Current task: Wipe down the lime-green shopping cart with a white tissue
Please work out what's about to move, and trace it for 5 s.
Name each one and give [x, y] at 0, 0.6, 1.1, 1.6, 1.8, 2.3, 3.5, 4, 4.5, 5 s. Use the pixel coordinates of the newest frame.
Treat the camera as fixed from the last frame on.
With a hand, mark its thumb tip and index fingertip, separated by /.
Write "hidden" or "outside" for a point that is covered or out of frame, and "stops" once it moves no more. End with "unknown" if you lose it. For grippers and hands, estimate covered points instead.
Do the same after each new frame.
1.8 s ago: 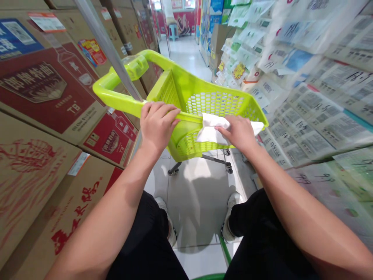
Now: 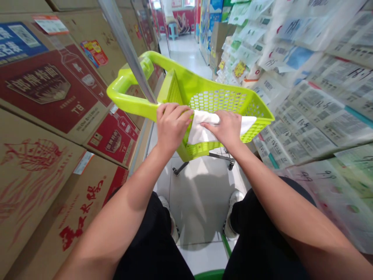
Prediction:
lime-green shopping cart: [200, 103] [197, 104] [199, 102] [194, 98] [196, 96] [202, 95] [214, 101] [205, 109] stops
white tissue: [214, 127] [219, 127] [207, 126] [206, 121] [193, 118] [214, 118] [263, 114] [251, 118] [274, 98] [270, 98]
left hand: [190, 118]/[195, 114] [182, 116]/[188, 112] [178, 119]/[181, 111] [165, 109]/[151, 94] [170, 109]/[160, 95] [172, 110]/[167, 93] [229, 132]/[221, 108] [200, 113]/[187, 84] [175, 100]/[172, 75] [174, 101]/[176, 91]
right hand: [202, 123]/[212, 119] [208, 124]/[218, 118] [197, 122]/[207, 117] [196, 119]/[203, 109] [179, 118]/[187, 99] [214, 107]/[210, 105] [250, 101]/[248, 102] [240, 92]/[242, 115] [282, 91]/[266, 99] [270, 74]/[265, 88]

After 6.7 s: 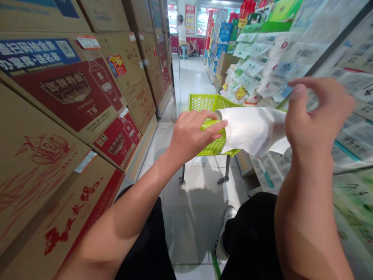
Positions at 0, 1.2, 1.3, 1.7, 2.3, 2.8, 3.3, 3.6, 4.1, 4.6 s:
lime-green shopping cart: [213, 123] [212, 116] [210, 116] [204, 121] [223, 127] [229, 122] [228, 123] stops
white tissue: [256, 130] [259, 119] [260, 122] [266, 135] [220, 148] [209, 148] [216, 147] [225, 146] [253, 137] [250, 139]
left hand: [219, 134]/[227, 123] [233, 135]/[222, 114] [231, 136]/[226, 115] [221, 134]/[221, 106] [183, 132]/[188, 131] [180, 128]/[189, 120] [187, 137]/[187, 139] [190, 144]/[189, 136] [184, 152]/[177, 147] [186, 151]/[179, 149]
right hand: [294, 94]/[282, 87] [246, 107]/[239, 118] [254, 103]/[244, 114] [244, 96]/[230, 101] [222, 141]/[220, 141] [201, 135]/[204, 131] [206, 135]/[212, 138] [205, 135]/[208, 137] [236, 129]/[236, 133] [232, 129]/[231, 133]

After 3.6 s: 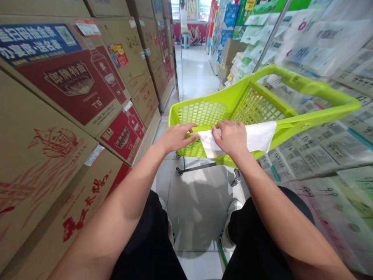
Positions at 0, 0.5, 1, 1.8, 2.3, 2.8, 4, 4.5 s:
white tissue: [236, 138] [266, 130] [263, 131] [254, 133] [256, 133] [255, 133] [250, 134] [240, 137]
left hand: [199, 136]/[197, 128] [191, 145]/[184, 140] [194, 144]/[186, 142] [195, 145]/[189, 141] [192, 145]/[188, 140] [190, 143]/[185, 140] [192, 144]/[186, 139] [195, 144]/[189, 139]
right hand: [215, 127]/[217, 130] [247, 120]/[247, 125] [243, 120]/[241, 125] [228, 136]/[228, 130] [224, 136]/[230, 132] [226, 135]/[233, 130] [222, 136]/[225, 131] [211, 139]/[217, 130]

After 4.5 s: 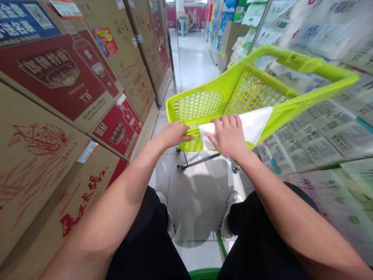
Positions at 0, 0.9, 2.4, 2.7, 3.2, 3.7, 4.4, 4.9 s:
white tissue: [239, 129] [250, 125] [233, 130] [235, 130] [230, 132] [231, 129] [225, 136] [228, 133]
left hand: [192, 138]/[186, 133] [195, 139]/[187, 135] [193, 142]/[188, 137] [189, 144]/[184, 138] [191, 143]/[187, 140] [200, 143]/[190, 141] [192, 144]/[182, 141] [197, 143]/[193, 138]
right hand: [207, 132]/[215, 123] [233, 114]/[237, 120] [219, 121]/[219, 124] [207, 127]/[215, 128] [204, 126]/[210, 130] [210, 125]/[216, 128] [202, 130]/[208, 136] [197, 134]/[204, 132]

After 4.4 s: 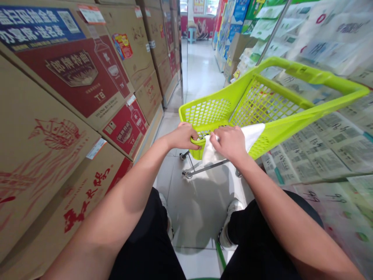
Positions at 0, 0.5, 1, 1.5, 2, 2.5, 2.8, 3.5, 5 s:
white tissue: [233, 142] [236, 140] [264, 132] [277, 131] [241, 139] [239, 141] [235, 141] [252, 137] [244, 138]
left hand: [199, 148]/[190, 145] [204, 148]/[200, 143] [197, 145]/[192, 141] [202, 144]/[196, 140] [201, 142]/[194, 139] [206, 143]/[201, 141] [203, 138]/[195, 139] [215, 143]/[205, 143] [203, 145]/[200, 142]
right hand: [211, 135]/[215, 141] [205, 139]/[211, 137] [236, 124]/[237, 131] [252, 118]/[253, 125] [218, 132]/[222, 135] [210, 132]/[213, 137] [234, 124]/[235, 127] [216, 128]/[220, 132] [234, 125]/[233, 125]

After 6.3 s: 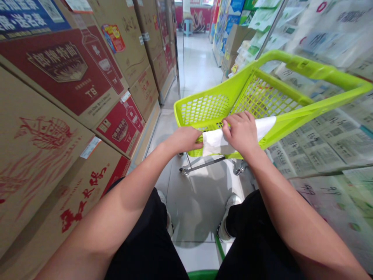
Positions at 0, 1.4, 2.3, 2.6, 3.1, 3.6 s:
white tissue: [236, 136] [256, 131] [241, 132] [233, 136] [231, 138] [237, 133]
left hand: [201, 143]/[196, 141] [200, 142]/[194, 141] [194, 140]/[191, 137] [197, 142]/[193, 139] stops
right hand: [225, 123]/[222, 125] [235, 119]/[240, 121] [227, 122]/[231, 125] [215, 128]/[218, 130] [215, 129]/[217, 130] [219, 125]/[225, 125]

